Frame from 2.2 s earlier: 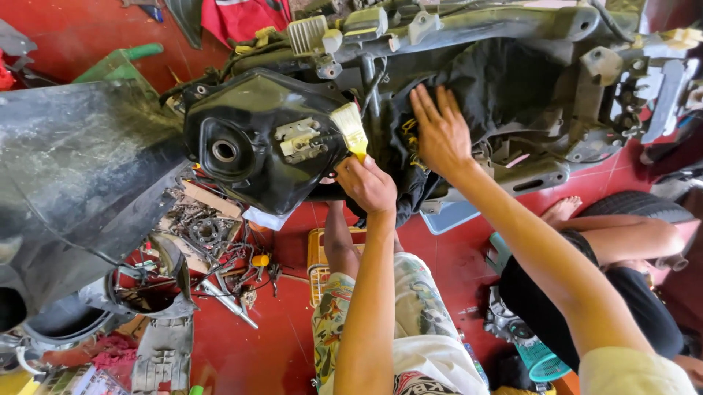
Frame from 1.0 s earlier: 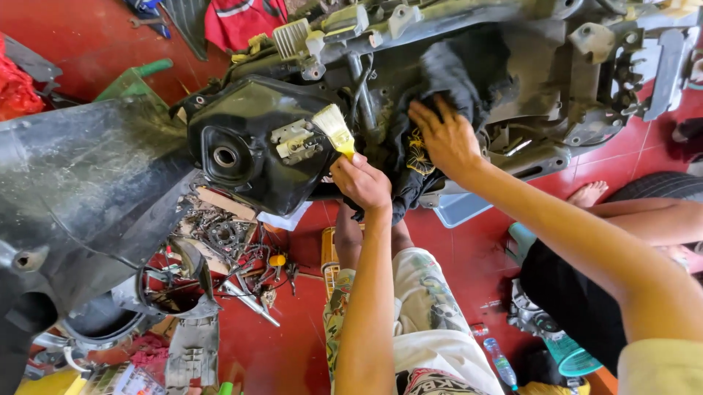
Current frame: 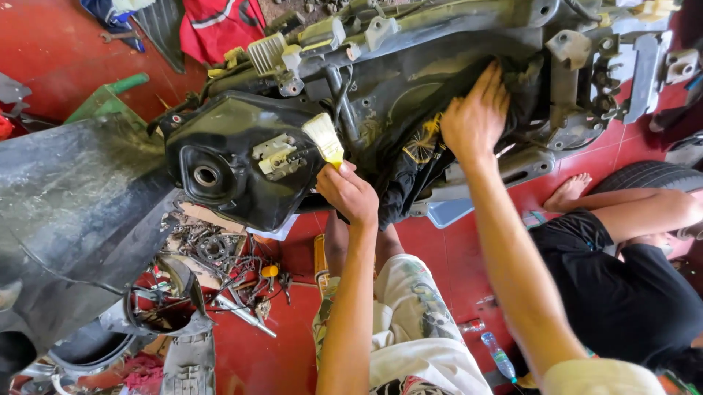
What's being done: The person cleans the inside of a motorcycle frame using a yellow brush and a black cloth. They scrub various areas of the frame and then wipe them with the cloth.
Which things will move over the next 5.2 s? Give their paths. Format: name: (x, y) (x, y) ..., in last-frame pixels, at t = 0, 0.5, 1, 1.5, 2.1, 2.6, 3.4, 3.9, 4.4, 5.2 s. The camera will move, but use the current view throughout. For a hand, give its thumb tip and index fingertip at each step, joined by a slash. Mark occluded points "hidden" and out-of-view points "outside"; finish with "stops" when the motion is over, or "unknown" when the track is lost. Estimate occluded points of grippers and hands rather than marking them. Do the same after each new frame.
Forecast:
black cloth with yellow print: (442, 134) (433, 127) (392, 122) (414, 123) (411, 115) (406, 118) (402, 119) (391, 120) (387, 119) (427, 129)
right hand: (460, 99)/(492, 65) (438, 93)/(463, 58) (367, 98)/(379, 100) (419, 95)/(412, 64) (411, 87)/(398, 70) (398, 107)/(380, 85) (393, 94)/(372, 75) (381, 96)/(356, 85) (377, 102)/(351, 94) (428, 105)/(445, 62)

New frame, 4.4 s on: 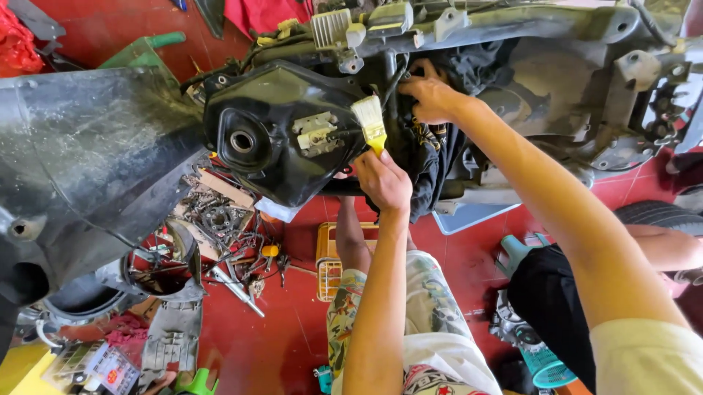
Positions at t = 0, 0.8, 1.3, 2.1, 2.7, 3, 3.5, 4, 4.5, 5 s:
black cloth with yellow print: (433, 123) (473, 139) (477, 142) (482, 136) (479, 150) (474, 139) (461, 142) (459, 141) (454, 153) (461, 151)
left hand: (383, 150)/(384, 156) (380, 157)/(383, 161) (378, 156)/(382, 160) (382, 159)/(387, 166) stops
right hand: (426, 104)/(400, 93) (477, 115)/(505, 74) (476, 118)/(509, 77) (486, 130)/(517, 91) (502, 135)/(548, 98) (465, 124)/(486, 82) (455, 138)/(457, 110) (459, 123)/(459, 92) (463, 143)/(465, 118) (465, 135)/(487, 108)

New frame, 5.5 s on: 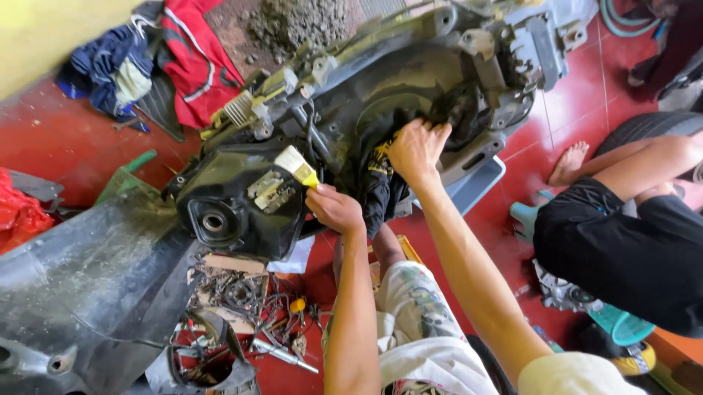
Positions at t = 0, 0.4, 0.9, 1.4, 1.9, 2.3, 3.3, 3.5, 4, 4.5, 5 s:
yellow-handled paintbrush: (303, 173) (298, 175) (308, 191) (331, 266) (361, 123) (460, 175) (514, 232) (497, 248) (454, 126) (432, 94) (422, 111)
black cloth with yellow print: (395, 154) (396, 157) (397, 139) (386, 174) (407, 104) (415, 112) (369, 112) (374, 122) (359, 125) stops
left hand: (315, 185)/(329, 190) (314, 186)/(328, 192) (331, 190)/(331, 192) (362, 238)/(352, 233) (390, 133)/(372, 137) (465, 206)/(454, 188) (414, 119)/(412, 84) (428, 111)/(432, 82) (417, 119)/(433, 82) (427, 98)/(442, 74) (414, 102)/(406, 72)
right hand: (398, 135)/(424, 117) (405, 124)/(445, 87) (407, 123)/(397, 77) (398, 151)/(458, 129) (415, 127)/(437, 103) (461, 194)/(453, 178) (510, 235)/(504, 228) (493, 252)/(485, 247) (455, 147)/(458, 132) (437, 110)/(437, 102) (433, 131)/(431, 115)

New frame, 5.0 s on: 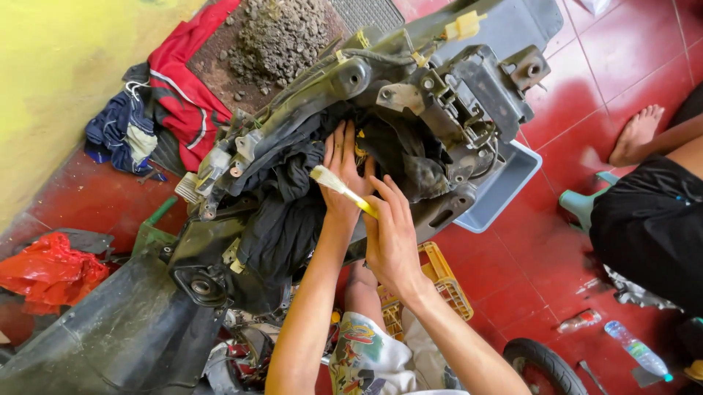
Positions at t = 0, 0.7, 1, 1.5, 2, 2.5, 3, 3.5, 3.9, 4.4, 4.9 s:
yellow-handled paintbrush: (353, 196) (347, 249) (352, 279) (357, 289) (362, 293) (372, 292) (379, 296) (388, 297) (391, 301) (390, 306) (399, 296)
black cloth with yellow print: (311, 192) (307, 197) (306, 198) (314, 177) (305, 197) (311, 191) (308, 186) (308, 184) (311, 186) (312, 180) (305, 178)
left hand: (374, 155)/(356, 125) (359, 166)/(332, 154) (347, 195)/(349, 182) (378, 157)/(370, 127) (371, 156)/(334, 137) (374, 160)/(350, 132) (369, 162)/(350, 132) (368, 161)/(352, 130) (373, 165)/(359, 134) (362, 167)/(350, 135) (353, 172)/(339, 139)
right hand: (369, 216)/(363, 201) (358, 260)/(352, 246) (364, 289)/(357, 272) (367, 300)/(358, 282) (374, 305)/(362, 286) (380, 303)/(370, 284) (380, 307)/(374, 290) (390, 309)/(383, 292) (393, 314)/(386, 295) (395, 314)/(388, 297) (402, 308)/(395, 290)

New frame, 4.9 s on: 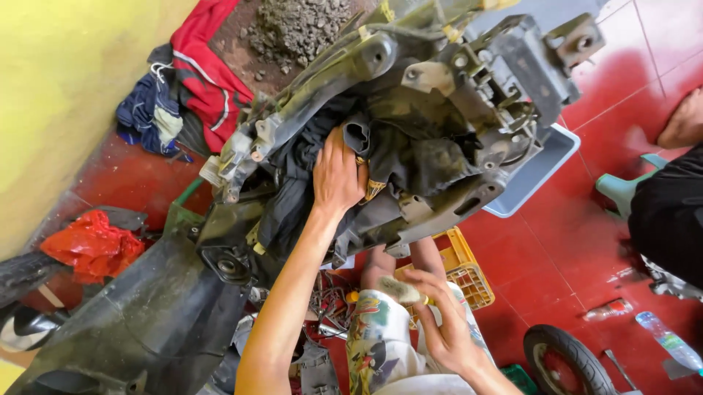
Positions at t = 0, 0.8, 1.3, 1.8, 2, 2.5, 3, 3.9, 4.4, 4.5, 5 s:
yellow-handled paintbrush: (412, 295) (385, 176) (411, 163) (434, 179) (427, 180) (414, 193) (406, 193) (412, 196) (419, 187) (418, 180) (414, 183)
black cloth with yellow print: (316, 170) (329, 164) (331, 158) (334, 157) (323, 162) (321, 168) (328, 176) (333, 158) (341, 163) stops
left hand: (365, 163)/(351, 130) (409, 141)/(407, 108) (406, 138)/(402, 104) (403, 145)/(410, 112) (381, 149)/(381, 123) (382, 151)/(378, 125) (379, 143)/(372, 129) (424, 134)/(414, 124) (412, 142)/(399, 130) (409, 145)/(398, 124) (409, 149)/(408, 139)
right hand: (414, 307)/(408, 289) (391, 191)/(388, 181) (406, 182)/(409, 169) (418, 189)/(425, 171) (415, 191)/(422, 174) (406, 202)/(411, 186) (403, 208)/(406, 192) (404, 204)/(412, 190) (411, 196)/(414, 183) stops

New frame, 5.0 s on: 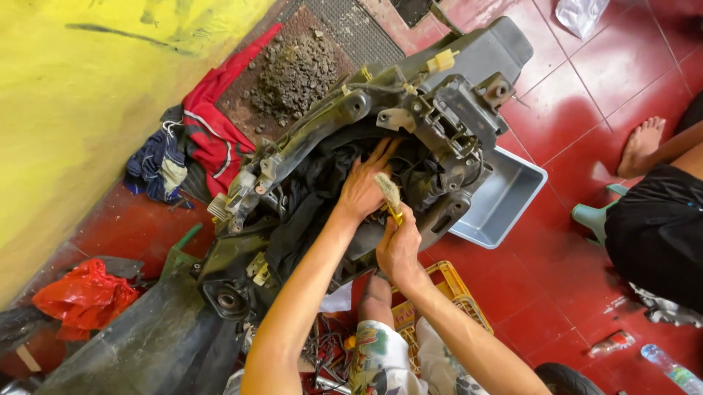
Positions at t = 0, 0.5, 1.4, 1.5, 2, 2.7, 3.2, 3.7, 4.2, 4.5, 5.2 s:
yellow-handled paintbrush: (393, 204) (394, 204) (396, 203) (401, 208) (401, 203) (406, 203) (409, 200) (416, 207) (405, 204) stops
black cloth with yellow print: (332, 189) (325, 191) (334, 186) (333, 193) (339, 190) (337, 192) (335, 188) (337, 193) (326, 205) (324, 198) (336, 190)
left hand: (391, 179)/(390, 171) (377, 177)/(393, 162) (375, 182)/(390, 176) (373, 176)/(387, 173) (387, 182)/(404, 167) (388, 179)/(396, 161) (391, 179)/(393, 157) (399, 174)/(399, 148) (373, 186)/(384, 181) (373, 171)/(356, 166) (393, 161)/(392, 152)
right hand: (390, 217)/(395, 204) (393, 219)/(398, 206) (393, 216)/(398, 206) (395, 217)/(400, 207) (396, 212)/(401, 199) (398, 214)/(404, 201) (402, 214)/(406, 202) (406, 218)/(411, 204) (403, 215)/(406, 203) stops

